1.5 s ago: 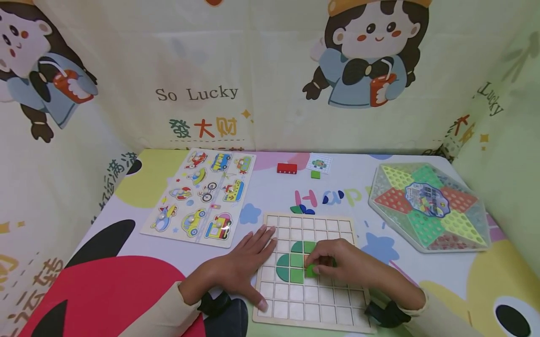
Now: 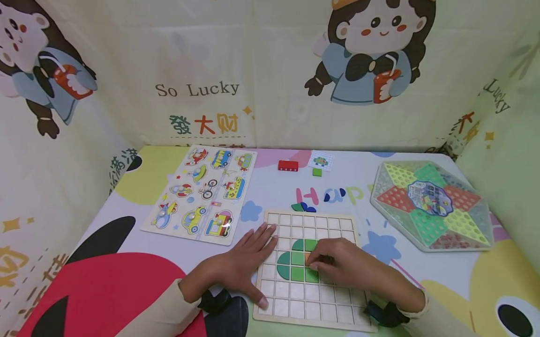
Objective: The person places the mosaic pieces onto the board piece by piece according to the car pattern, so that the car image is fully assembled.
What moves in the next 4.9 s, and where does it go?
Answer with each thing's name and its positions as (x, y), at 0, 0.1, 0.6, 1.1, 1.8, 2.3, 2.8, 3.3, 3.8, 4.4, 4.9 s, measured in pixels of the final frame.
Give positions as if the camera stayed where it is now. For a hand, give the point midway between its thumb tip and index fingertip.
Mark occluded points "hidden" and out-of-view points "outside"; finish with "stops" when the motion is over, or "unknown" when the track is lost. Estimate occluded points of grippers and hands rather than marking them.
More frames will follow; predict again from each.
light green square tile: (317, 172) (317, 172) (317, 172) (317, 172) (317, 172) (317, 172) (316, 172) (316, 173) (317, 170) (326, 175) (324, 184)
right hand: (309, 269) (311, 264) (323, 242) (328, 213) (326, 182) (323, 171) (320, 173) (319, 173) (322, 170) (330, 171) (328, 179)

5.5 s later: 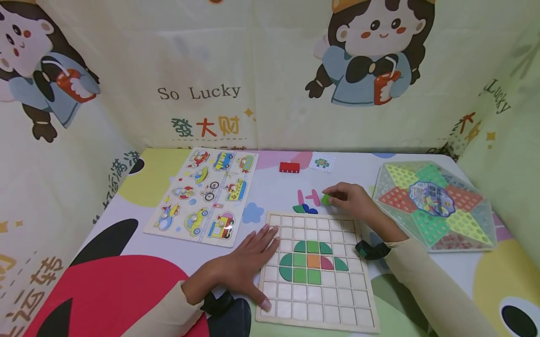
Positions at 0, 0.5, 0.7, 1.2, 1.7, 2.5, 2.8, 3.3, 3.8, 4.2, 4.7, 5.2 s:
light green square tile: (326, 200) (323, 212) (323, 222) (329, 237) (331, 258) (328, 278) stops
right hand: (327, 198) (323, 212) (324, 222) (330, 237) (329, 259) (325, 280) (326, 280) (323, 278) (316, 262) (309, 237) (302, 214) (297, 206)

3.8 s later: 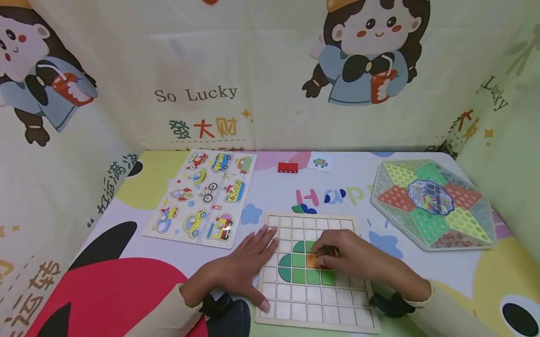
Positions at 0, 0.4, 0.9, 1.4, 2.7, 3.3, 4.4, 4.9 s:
right hand: (315, 262) (308, 237) (301, 214) (295, 206) (299, 211) stops

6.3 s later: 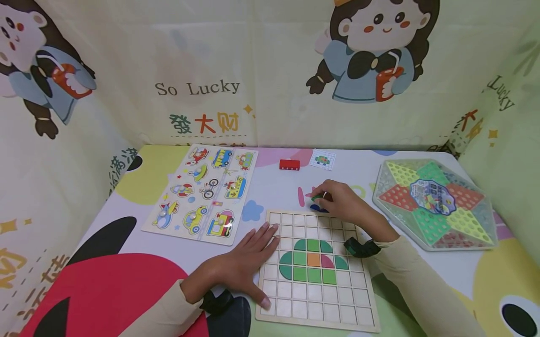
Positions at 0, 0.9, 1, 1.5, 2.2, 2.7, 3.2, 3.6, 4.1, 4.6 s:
dark green quarter-circle tile: (316, 199) (322, 217) (324, 221) (329, 244) (340, 274) stops
right hand: (314, 201) (324, 219) (325, 222) (331, 245) (341, 275) (341, 280) (340, 278) (339, 269) (344, 233) (348, 197)

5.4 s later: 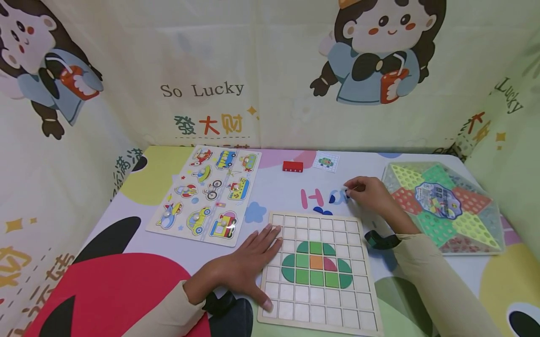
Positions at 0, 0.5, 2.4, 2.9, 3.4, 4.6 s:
blue semicircle tile: (347, 193) (345, 194) (336, 224) (330, 248) (331, 264) (331, 298)
right hand: (349, 190) (346, 192) (335, 230) (329, 252) (328, 272) (329, 306)

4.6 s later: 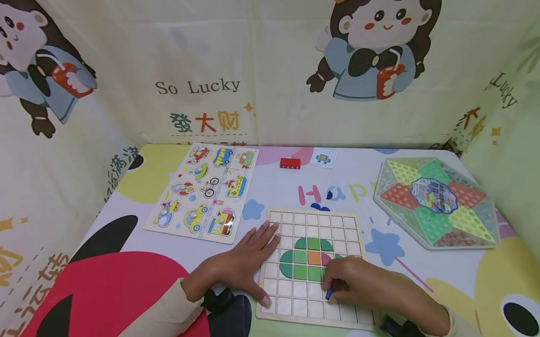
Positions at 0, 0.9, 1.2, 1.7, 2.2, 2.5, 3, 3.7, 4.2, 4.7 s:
right hand: (327, 301) (328, 286) (328, 262) (331, 241) (331, 219) (333, 202) (335, 196) (325, 191) (327, 198) (328, 197)

